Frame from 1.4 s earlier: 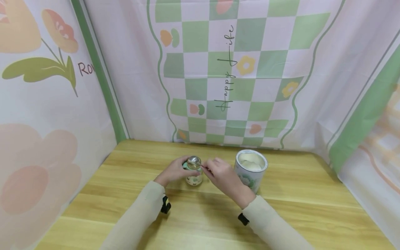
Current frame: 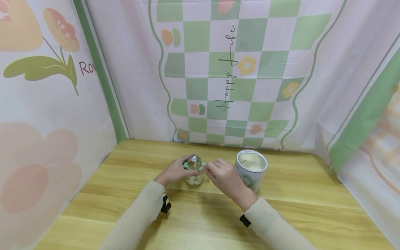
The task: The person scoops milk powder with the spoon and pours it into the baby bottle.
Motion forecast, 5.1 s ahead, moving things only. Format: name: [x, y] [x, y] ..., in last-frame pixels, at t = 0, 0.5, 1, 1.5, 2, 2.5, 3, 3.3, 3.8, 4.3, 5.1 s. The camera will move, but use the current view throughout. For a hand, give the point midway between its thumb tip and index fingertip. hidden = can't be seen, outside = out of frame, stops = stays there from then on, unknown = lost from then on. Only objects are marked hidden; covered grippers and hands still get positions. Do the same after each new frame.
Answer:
small metal spoon: [201, 164] [201, 163] [204, 158] [212, 155] [224, 150] [238, 147] [249, 149] [254, 152] [258, 159] [258, 164] [256, 164]
left hand: [207, 164] [208, 165] [207, 164] [207, 164] [208, 164] [213, 157] [224, 155] [230, 156] [244, 160] [253, 160] [261, 165]
right hand: [214, 170] [214, 166] [218, 159] [226, 156] [239, 151] [255, 148] [267, 149] [271, 152] [273, 156] [269, 159] [267, 159]

